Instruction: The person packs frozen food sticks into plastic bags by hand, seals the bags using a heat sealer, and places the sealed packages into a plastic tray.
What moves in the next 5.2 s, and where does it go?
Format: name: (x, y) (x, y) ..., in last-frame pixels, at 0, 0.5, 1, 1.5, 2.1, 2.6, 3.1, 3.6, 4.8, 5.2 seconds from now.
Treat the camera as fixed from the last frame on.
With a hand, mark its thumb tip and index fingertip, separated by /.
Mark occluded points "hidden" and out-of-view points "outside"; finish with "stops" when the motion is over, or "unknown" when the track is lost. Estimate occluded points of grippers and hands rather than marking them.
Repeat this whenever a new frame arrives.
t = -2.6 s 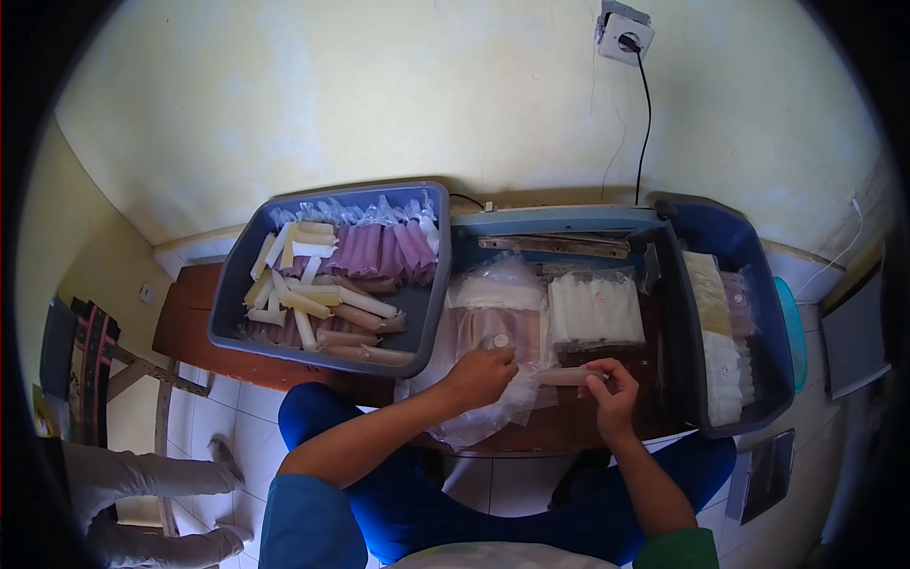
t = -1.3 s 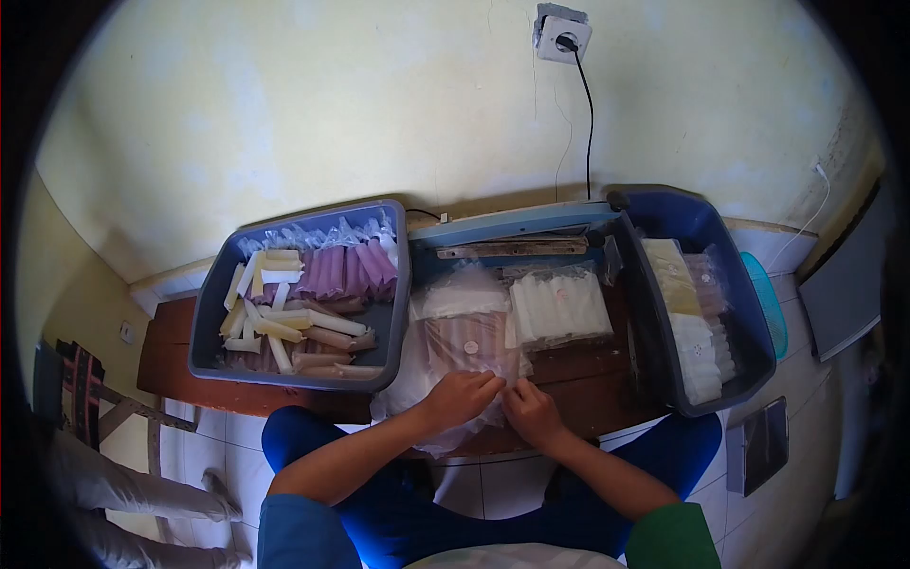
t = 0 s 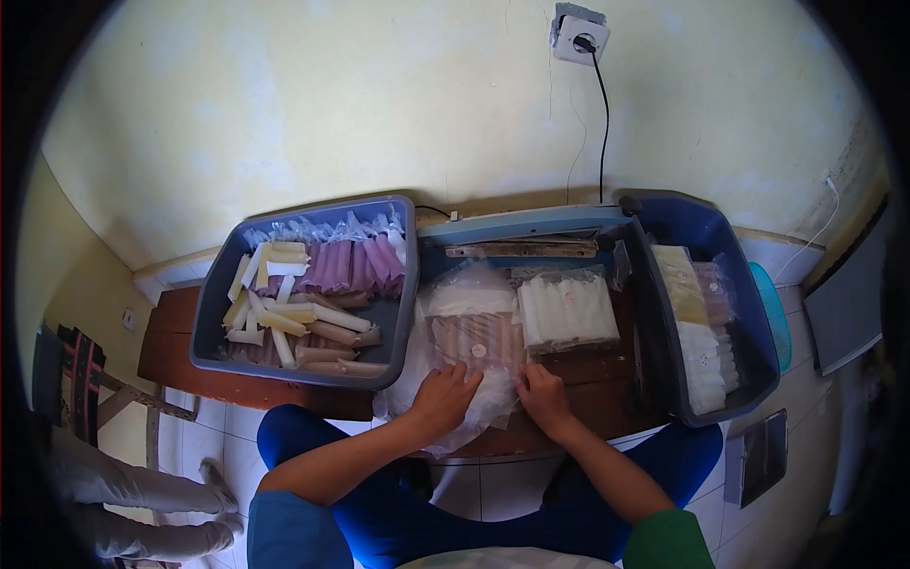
left hand: (458, 399)/(474, 378) (459, 382)/(468, 359) (475, 372)/(473, 355) (483, 367)/(478, 355) (484, 364)/(479, 357) (467, 369)/(475, 352) (464, 376)/(474, 354) (458, 369)/(470, 355) (452, 375)/(465, 355) (431, 386)/(437, 372)
right hand: (518, 381)/(523, 373) (520, 375)/(520, 355) (515, 373)/(520, 353) (512, 370)/(520, 356) (513, 369)/(520, 358) (512, 369)/(519, 357) (512, 368)/(518, 358) (510, 368)/(519, 357) (524, 375)/(525, 362) (535, 389)/(534, 379)

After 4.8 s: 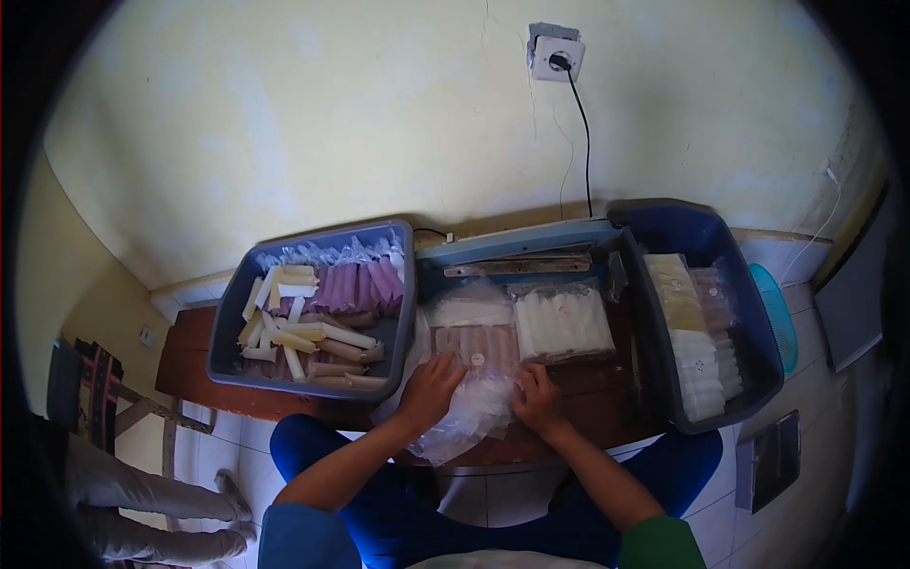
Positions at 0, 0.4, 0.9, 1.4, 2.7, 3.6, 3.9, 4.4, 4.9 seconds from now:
clear bag of brown frozen sticks: (475, 351) (474, 356) (473, 357) (473, 368) (531, 405) (513, 428) (516, 427) (531, 409) (535, 385)
left hand: (450, 387)/(461, 369) (429, 398)/(434, 384) (435, 405)/(432, 393) (437, 386)/(441, 385) (476, 353)/(483, 352) (462, 449)/(445, 431) (460, 450)/(453, 431) (467, 407)/(473, 399) (467, 339)/(470, 334)
right hand: (519, 387)/(519, 375) (529, 400)/(527, 391) (527, 410)/(527, 396) (525, 369)/(527, 366) (533, 449)/(539, 447) (482, 375)/(477, 358) (494, 373)/(489, 363) (580, 378)/(577, 367) (580, 369)/(579, 368)

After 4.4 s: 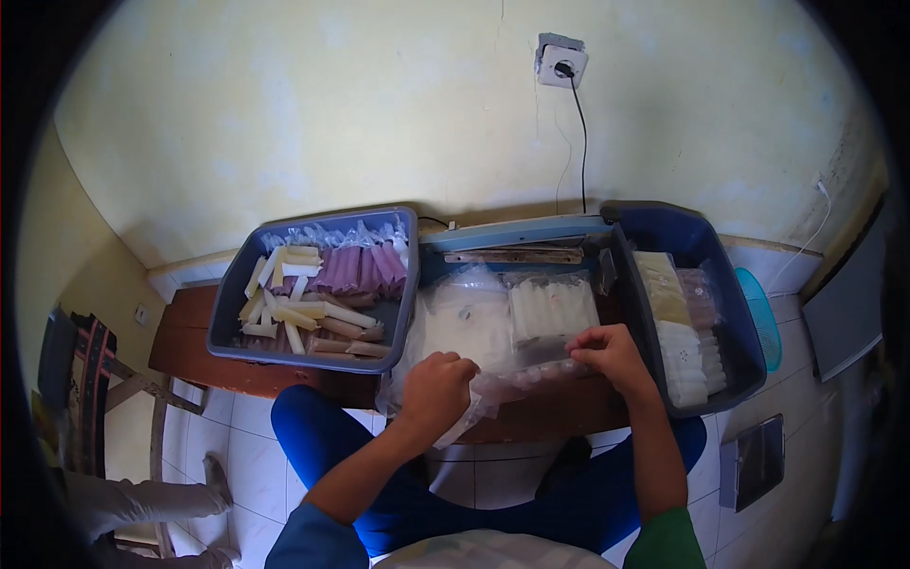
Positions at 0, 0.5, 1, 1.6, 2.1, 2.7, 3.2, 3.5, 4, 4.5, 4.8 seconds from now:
clear bag of brown frozen sticks: (526, 381) (529, 363) (538, 360) (530, 346) (520, 356) stops
left hand: (466, 377)/(473, 370) (469, 313)/(472, 308) (499, 340)/(494, 329) (483, 324)/(485, 318) (475, 339)/(477, 337) (474, 338)/(476, 338) (474, 336)/(478, 336) (470, 340)/(476, 337) (477, 346)/(479, 334) (476, 342)/(480, 333) (482, 351)/(484, 335)
right hand: (572, 354)/(569, 344) (571, 350)/(570, 349) (575, 342)/(573, 343) (582, 339)/(584, 337) (577, 345)/(578, 342) (567, 358)/(567, 355) stops

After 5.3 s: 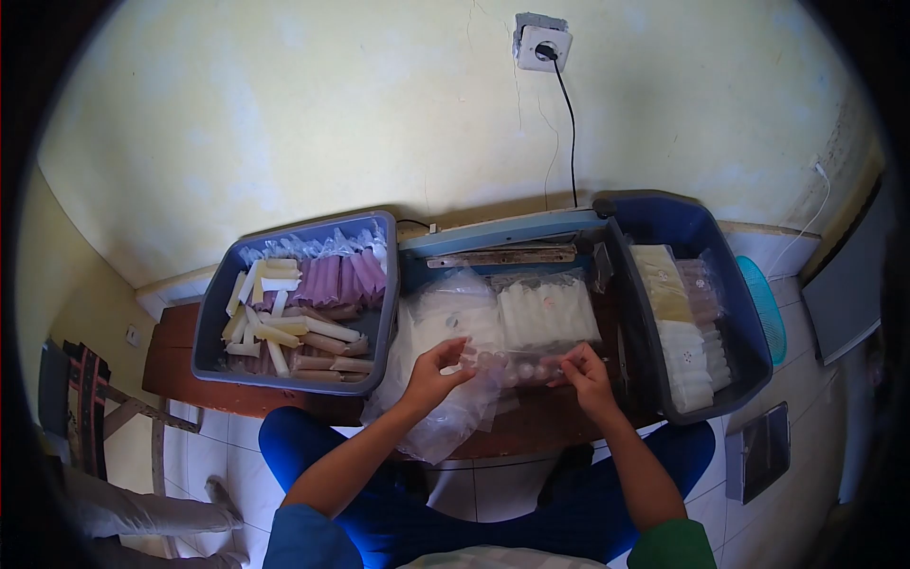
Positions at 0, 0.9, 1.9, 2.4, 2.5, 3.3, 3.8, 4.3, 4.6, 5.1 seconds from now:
clear bag of brown frozen sticks: (519, 370) (514, 372) (519, 364) (540, 319) (543, 311) (527, 289) stops
left hand: (474, 370)/(470, 344) (463, 353)/(469, 352) (458, 327)/(469, 326) (495, 274)/(500, 280) (501, 267)/(505, 273) (479, 255)/(470, 264) (484, 275)/(477, 286) (499, 280)/(499, 284) stops
right hand: (563, 361)/(565, 363) (567, 357)/(559, 355) (591, 335)/(578, 345) (592, 278)/(583, 291) (593, 274)/(585, 287) (570, 251)/(571, 257) (568, 250)/(567, 257) (569, 248)/(570, 254) (569, 245)/(571, 249) (568, 235)/(570, 232)

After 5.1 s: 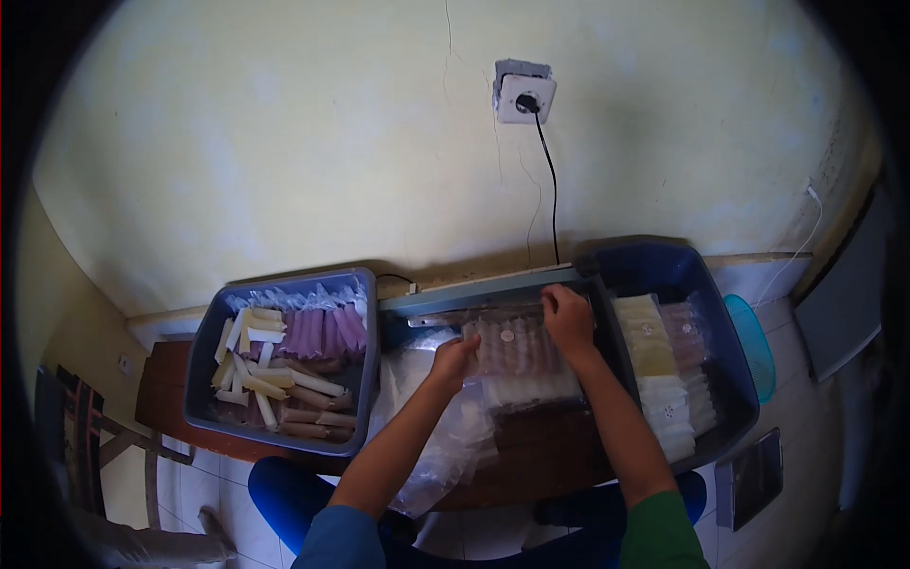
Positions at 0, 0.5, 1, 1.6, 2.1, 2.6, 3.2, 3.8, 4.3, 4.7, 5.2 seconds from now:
right hand: (548, 297)/(551, 293) (493, 273)/(485, 269) (484, 285)/(471, 289) (465, 257)/(465, 252) (535, 313)/(534, 306) (546, 308)/(546, 307) (524, 274)/(521, 273) (529, 285)/(537, 283) (509, 268)/(508, 266) (563, 265)/(564, 250) (575, 302)/(583, 271)

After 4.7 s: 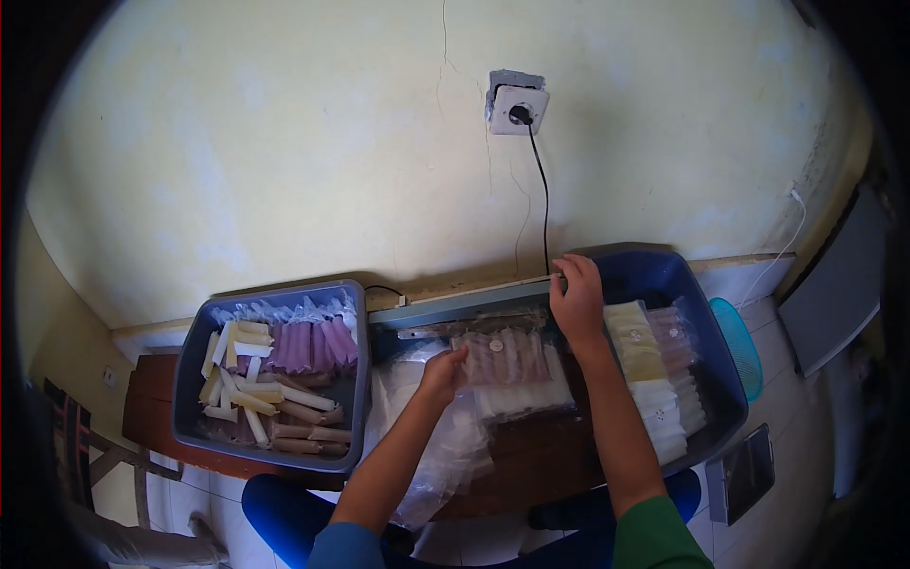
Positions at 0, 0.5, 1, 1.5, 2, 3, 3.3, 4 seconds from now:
right hand: (555, 276)/(555, 261) (565, 311)/(572, 281) (538, 331)/(549, 325) (532, 321)/(534, 322) (536, 315)/(537, 315) (566, 312)/(575, 280) (565, 321)/(574, 287) (565, 323)/(574, 287)

